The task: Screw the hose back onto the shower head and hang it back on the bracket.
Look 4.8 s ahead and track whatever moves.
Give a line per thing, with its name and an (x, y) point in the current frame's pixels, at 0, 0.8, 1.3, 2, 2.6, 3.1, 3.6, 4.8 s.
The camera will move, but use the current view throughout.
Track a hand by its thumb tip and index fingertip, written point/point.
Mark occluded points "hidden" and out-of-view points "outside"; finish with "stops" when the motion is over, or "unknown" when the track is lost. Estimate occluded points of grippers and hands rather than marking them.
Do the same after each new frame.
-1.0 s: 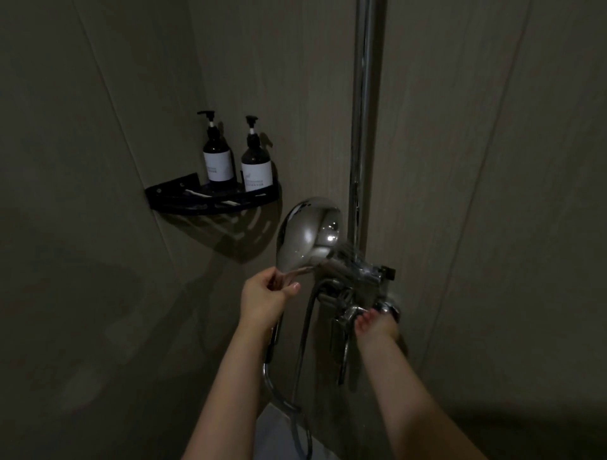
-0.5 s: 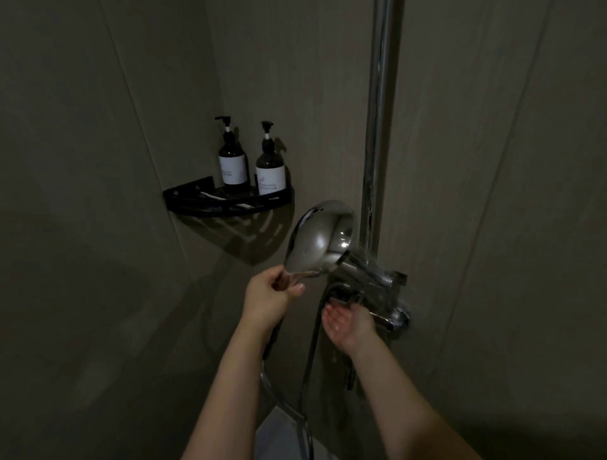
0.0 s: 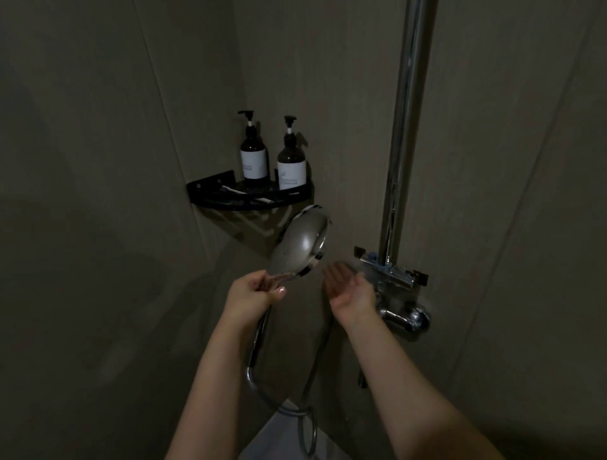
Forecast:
chrome handheld shower head with hose: (301, 244) (289, 226) (300, 228) (303, 236) (312, 233) (339, 236) (412, 242) (453, 201)
left hand: (284, 292)/(282, 288) (283, 273)/(282, 269) (293, 274)/(290, 266) (292, 281)/(289, 278) (304, 266)/(307, 253) (325, 265)/(330, 253) (389, 271)/(394, 258) (414, 268)/(421, 261)
right hand: (357, 271)/(333, 264) (346, 303)/(334, 315) (334, 352)/(340, 349) (347, 349)/(348, 361) (296, 282)/(294, 264) (325, 285)/(326, 275) (383, 291)/(387, 278) (430, 246)/(442, 242)

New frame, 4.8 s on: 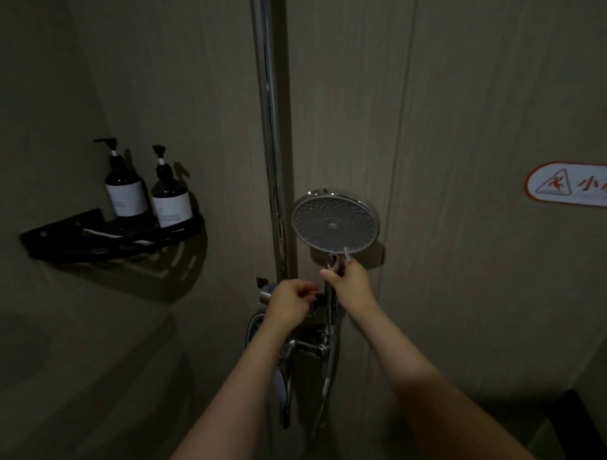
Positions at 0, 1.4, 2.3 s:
chrome handheld shower head with hose: (335, 225) (319, 186) (336, 212)
left hand: (311, 295)/(317, 286) (304, 293)/(308, 271) (308, 289)/(313, 280)
right hand: (322, 270)/(330, 266) (288, 235)/(296, 228) (305, 250)/(304, 253)

